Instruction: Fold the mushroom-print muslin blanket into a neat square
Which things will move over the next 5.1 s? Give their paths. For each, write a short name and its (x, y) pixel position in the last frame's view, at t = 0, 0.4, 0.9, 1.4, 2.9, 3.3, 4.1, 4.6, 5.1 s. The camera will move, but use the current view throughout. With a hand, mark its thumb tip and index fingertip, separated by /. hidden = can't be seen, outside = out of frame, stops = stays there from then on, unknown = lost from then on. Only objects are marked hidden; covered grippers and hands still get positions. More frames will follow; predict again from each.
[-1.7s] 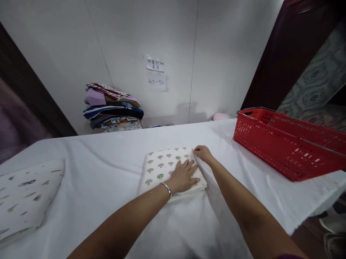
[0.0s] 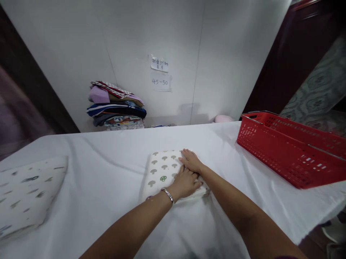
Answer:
white mushroom-print muslin blanket: (174, 173) (174, 175) (169, 170) (167, 172) (167, 173) (168, 172) (165, 176) stops
left hand: (203, 184)/(201, 178) (165, 173)/(161, 163) (157, 162)/(149, 156) (153, 167)/(147, 161) (160, 195)/(163, 183) (158, 194)/(160, 183) (144, 194)/(149, 181) (138, 197)/(142, 187) (138, 197)/(143, 186)
right hand: (180, 159)/(181, 152) (180, 163)/(182, 153) (179, 160)/(181, 152) (179, 162)/(180, 155) (194, 185)/(199, 192) (193, 183)/(196, 187) (186, 202)/(179, 188) (174, 202)/(167, 188) (164, 202)/(158, 187)

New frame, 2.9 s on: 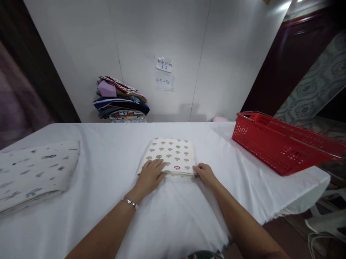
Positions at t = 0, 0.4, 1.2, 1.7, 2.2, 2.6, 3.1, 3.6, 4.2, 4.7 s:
left hand: (165, 174)/(168, 165) (163, 173)/(165, 164) (151, 172)/(155, 163) (146, 174)/(149, 167) (146, 174)/(149, 167) (146, 171)/(149, 168) (146, 171)/(150, 169) (157, 175)/(160, 177) (159, 175)/(160, 179) (158, 177)/(162, 174)
right hand: (194, 167)/(198, 173) (193, 166)/(195, 170) (186, 180)/(181, 169) (177, 180)/(171, 169) (168, 179)/(163, 167) (165, 173)/(159, 167) (165, 170)/(159, 165) (166, 169)/(160, 164) (166, 169)/(160, 163) (169, 169)/(160, 163)

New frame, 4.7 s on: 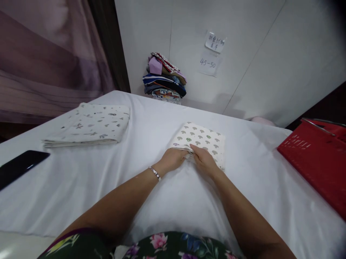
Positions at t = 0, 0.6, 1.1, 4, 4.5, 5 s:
right hand: (197, 154)/(189, 145) (196, 156)/(191, 145) (206, 148)/(202, 143) (193, 161)/(188, 147) (192, 161)/(186, 150) (198, 158)/(188, 150)

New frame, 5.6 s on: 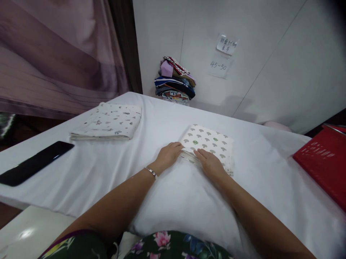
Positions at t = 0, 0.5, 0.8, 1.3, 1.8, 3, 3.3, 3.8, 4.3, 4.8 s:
white mushroom-print muslin blanket: (208, 145) (207, 147) (205, 147) (206, 148) (198, 144) (193, 141) (193, 143) (193, 143) (191, 143) (189, 144)
left hand: (181, 151)/(185, 148) (179, 155)/(190, 151) (179, 155)/(189, 151) (183, 144)/(183, 141) (182, 133)/(180, 125) (192, 141)/(193, 132) (191, 144)/(192, 136) (190, 164)/(191, 150) (191, 166)/(191, 150) (188, 164)/(191, 149)
right hand: (204, 160)/(193, 151) (210, 165)/(199, 155) (222, 172)/(215, 162) (230, 160)/(233, 153) (221, 166)/(230, 153) (200, 136)/(201, 125) (196, 140)/(197, 133) (190, 134)/(190, 128) (171, 127)/(171, 123) (168, 127)/(171, 123)

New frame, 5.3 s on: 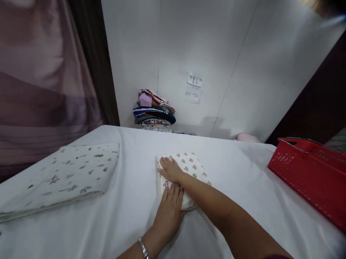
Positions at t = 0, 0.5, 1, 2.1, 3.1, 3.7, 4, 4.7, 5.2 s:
left hand: (179, 207)/(184, 189) (178, 207)/(183, 190) (179, 207)/(183, 190) (186, 206)/(186, 194) (186, 206)/(187, 195) (186, 205)/(188, 196) (185, 205)/(187, 196) (186, 204)/(188, 197) (188, 201)/(190, 199)
right hand: (158, 169)/(159, 161) (176, 163)/(178, 155) (184, 163)/(185, 155) (217, 182)/(213, 180) (219, 195)/(216, 193) (221, 198)/(217, 195) (218, 198)/(216, 193) (220, 198)/(215, 190) (211, 196)/(205, 194)

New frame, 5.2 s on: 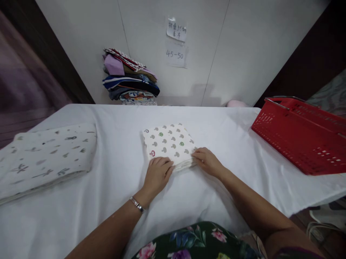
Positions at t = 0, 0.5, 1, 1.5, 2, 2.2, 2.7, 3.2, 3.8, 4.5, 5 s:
white mushroom-print muslin blanket: (169, 146) (170, 147) (169, 147) (169, 147) (170, 146) (170, 147) (168, 148) (167, 150) (167, 149) (169, 149) (179, 143)
left hand: (173, 166)/(175, 164) (171, 167)/(174, 168) (172, 168)/(173, 165) (172, 168)/(174, 166) (172, 168)/(173, 167) (172, 168)/(173, 168) (172, 170)/(173, 170) (168, 169)/(166, 174) (164, 169)/(165, 172) (164, 168)/(165, 172) (175, 182)/(180, 171)
right hand: (195, 159)/(190, 158) (196, 160)/(191, 161) (197, 157)/(193, 158) (196, 158)/(192, 159) (198, 159)/(192, 160) (198, 159)/(192, 160) (192, 162)/(186, 160) (184, 168)/(177, 166) (169, 167)/(165, 169) (184, 143)/(184, 136) (191, 136)/(194, 126)

